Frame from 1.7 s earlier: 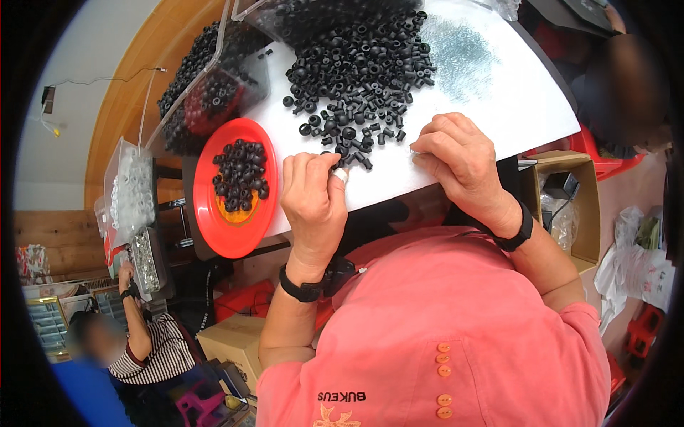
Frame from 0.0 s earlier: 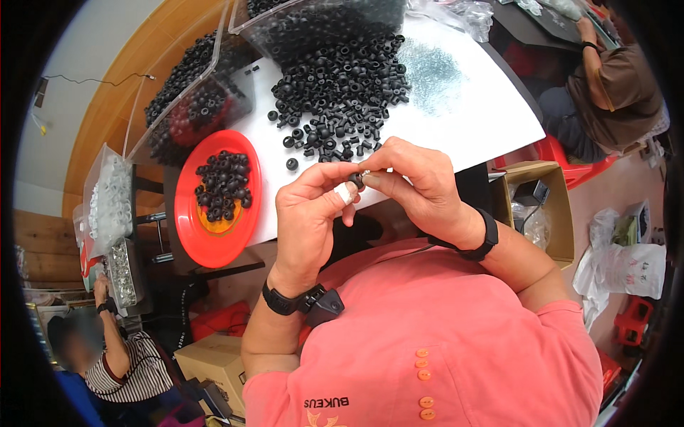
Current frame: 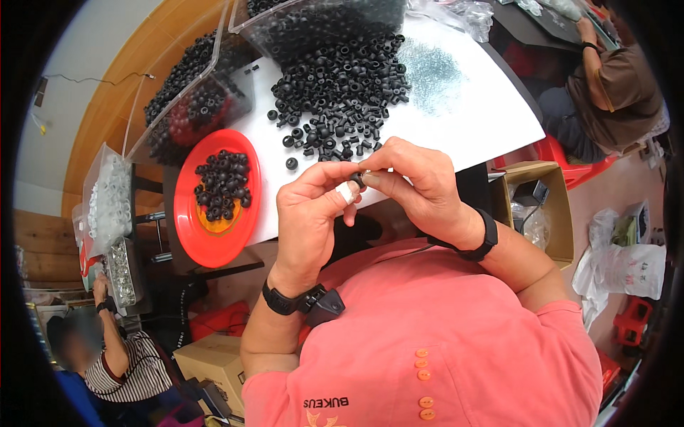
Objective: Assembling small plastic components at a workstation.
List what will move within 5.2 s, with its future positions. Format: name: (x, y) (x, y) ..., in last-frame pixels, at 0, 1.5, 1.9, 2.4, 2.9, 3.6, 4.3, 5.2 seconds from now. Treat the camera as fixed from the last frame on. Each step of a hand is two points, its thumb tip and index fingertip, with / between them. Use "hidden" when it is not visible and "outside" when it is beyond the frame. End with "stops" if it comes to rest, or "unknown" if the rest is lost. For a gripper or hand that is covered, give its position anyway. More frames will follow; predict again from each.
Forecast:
round black plastic cap: (357, 180) (347, 185) (341, 129) (350, 127) (356, 160) (374, 177) stops
left hand: (354, 185)/(358, 164) (344, 190)/(350, 173) (331, 131)/(343, 117) (341, 134)/(347, 114) (351, 165)/(358, 145) (370, 182)/(374, 163) (369, 183)/(372, 169) (371, 182)/(377, 172)
right hand: (371, 178)/(371, 172) (397, 148)/(393, 141) (353, 201)/(356, 197) (360, 199)/(365, 196) (392, 178)/(398, 169) (383, 171)/(388, 164) (393, 178)/(396, 169) (386, 186)/(400, 178)

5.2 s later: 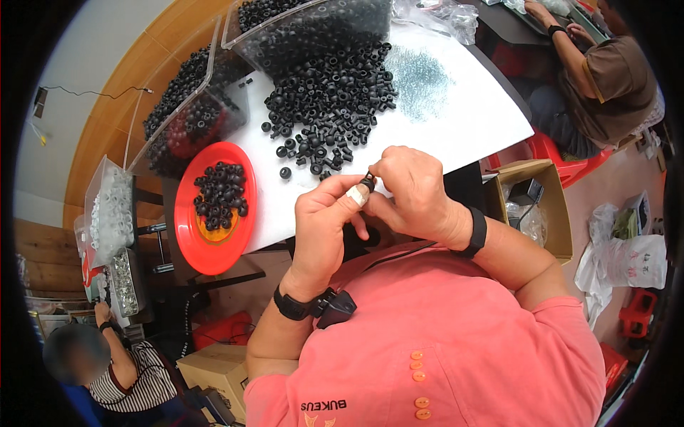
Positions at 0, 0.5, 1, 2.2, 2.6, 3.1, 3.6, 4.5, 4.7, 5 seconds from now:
round black plastic cap: (367, 185) (370, 196) (377, 209) hidden (383, 178) (380, 172) stops
left hand: (360, 188)/(366, 179) (364, 194)/(371, 193) (373, 206)/(377, 207) (369, 192)/(379, 179) (372, 188)/(382, 172) (374, 175)/(380, 164) (377, 176)/(380, 171) (369, 182)/(375, 172) stops
right hand: (375, 191)/(388, 183) (374, 200)/(384, 187) (373, 214)/(393, 206) (385, 180)/(393, 165) (393, 176)/(389, 168) (388, 161)/(389, 158) (389, 167)/(391, 163) (382, 171)/(387, 165) stops

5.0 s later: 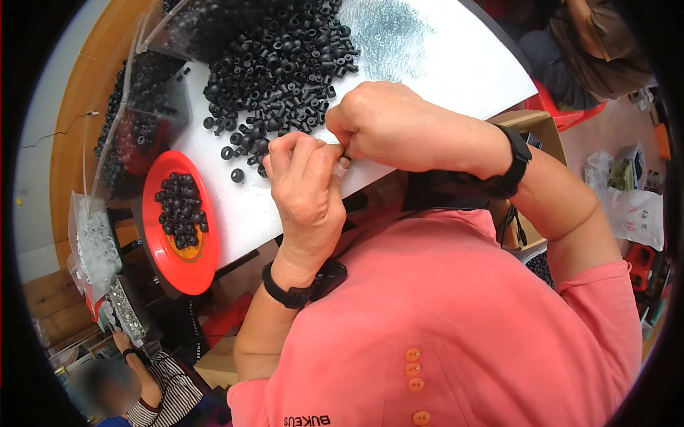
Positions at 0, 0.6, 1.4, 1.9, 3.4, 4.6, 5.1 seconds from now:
round black plastic cap: (346, 158) (344, 162) (337, 153) (318, 159) (293, 186) (320, 179) (317, 179)
left hand: (335, 161)/(340, 153) (335, 168)/(340, 158) (326, 164)/(334, 145) (314, 169)/(319, 155) (287, 193)/(293, 167) (313, 182)/(318, 163) (311, 185)/(317, 164)
right hand: (351, 147)/(358, 141) (350, 151)/(358, 145) (356, 134)/(361, 129) (352, 129)/(352, 125) (341, 155)/(345, 148) (330, 171)/(324, 170) (324, 171)/(324, 166)

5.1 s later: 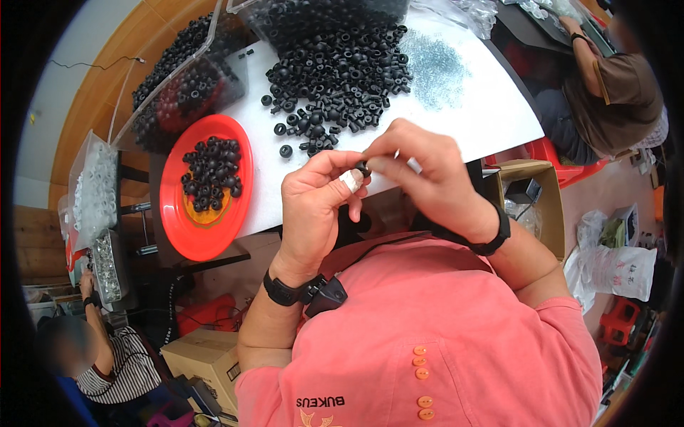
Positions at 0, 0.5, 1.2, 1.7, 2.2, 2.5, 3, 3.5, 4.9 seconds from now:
round black plastic cap: (362, 169) (343, 165) (345, 168) (358, 165) (362, 161) (374, 150) (375, 155) (372, 155) (377, 159)
small black plastic plunger: hidden hidden (382, 159) (382, 153) (383, 146) (386, 137) (382, 146) (378, 147) (381, 154)
left hand: (357, 172)/(364, 157) (334, 166)/(343, 149) (338, 171)/(346, 153) (352, 170)/(360, 151) (356, 164)/(364, 148) (366, 154)/(375, 139) stops
right hand: (373, 161)/(376, 155) (394, 153)/(386, 149) (395, 163)/(384, 153) (386, 150)/(388, 144) (387, 149)/(391, 140) (392, 143)/(391, 131) (387, 153)/(383, 143) (383, 154)/(379, 147) (385, 167)/(393, 160)

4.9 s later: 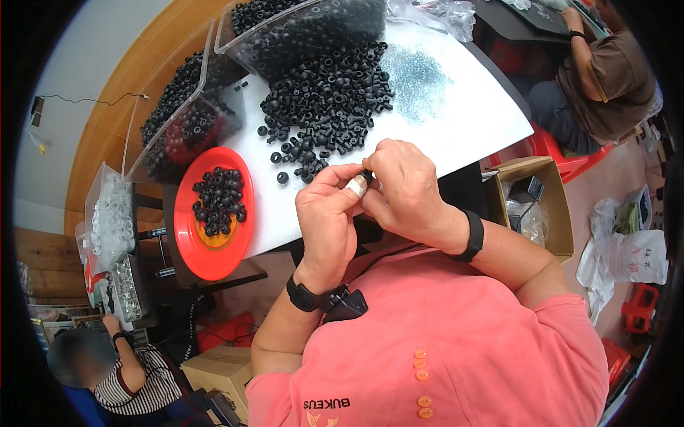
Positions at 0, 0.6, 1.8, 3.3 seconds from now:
left hand: (355, 175)/(362, 162) (360, 185)/(371, 182) (263, 200)/(261, 191) (312, 184)/(331, 178)
right hand: (375, 183)/(379, 177) (369, 188)/(382, 179) (404, 127)/(403, 127) (330, 206)/(329, 195)

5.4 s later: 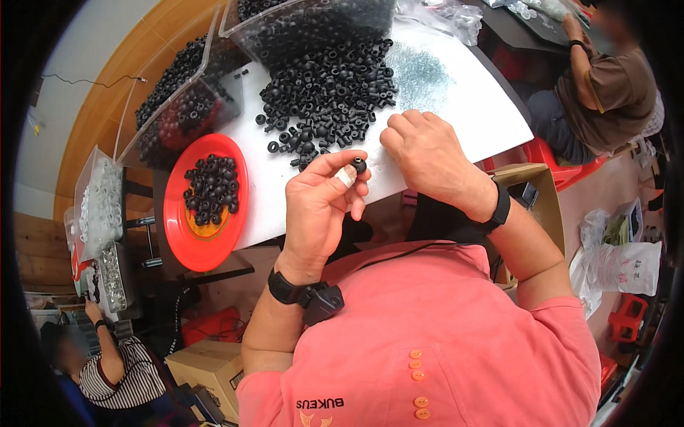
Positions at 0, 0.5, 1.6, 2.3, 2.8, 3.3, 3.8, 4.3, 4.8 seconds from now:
round black plastic cap: (359, 164) (364, 169) (369, 179) (375, 177) (380, 184) (369, 179) (381, 166) (388, 159) (392, 157)
small black plastic plunger: hidden (364, 154) (372, 170) (377, 169) (377, 174) (376, 178) hidden hidden hidden
left hand: (348, 167)/(361, 153) (358, 170)/(363, 156) (363, 178)/(368, 167) (367, 177)/(374, 170) (374, 184)/(382, 187) (362, 184)/(373, 187) (371, 169)/(381, 164) (376, 165)/(388, 156) (384, 163)/(387, 157)
right hand: (393, 152)/(393, 145) (368, 157)/(371, 152) (377, 178)/(390, 170) (380, 181)/(392, 169) (375, 191)/(394, 177) (365, 187)/(387, 175) (389, 164)/(395, 154) (402, 163)/(398, 161) (404, 151)/(403, 150)

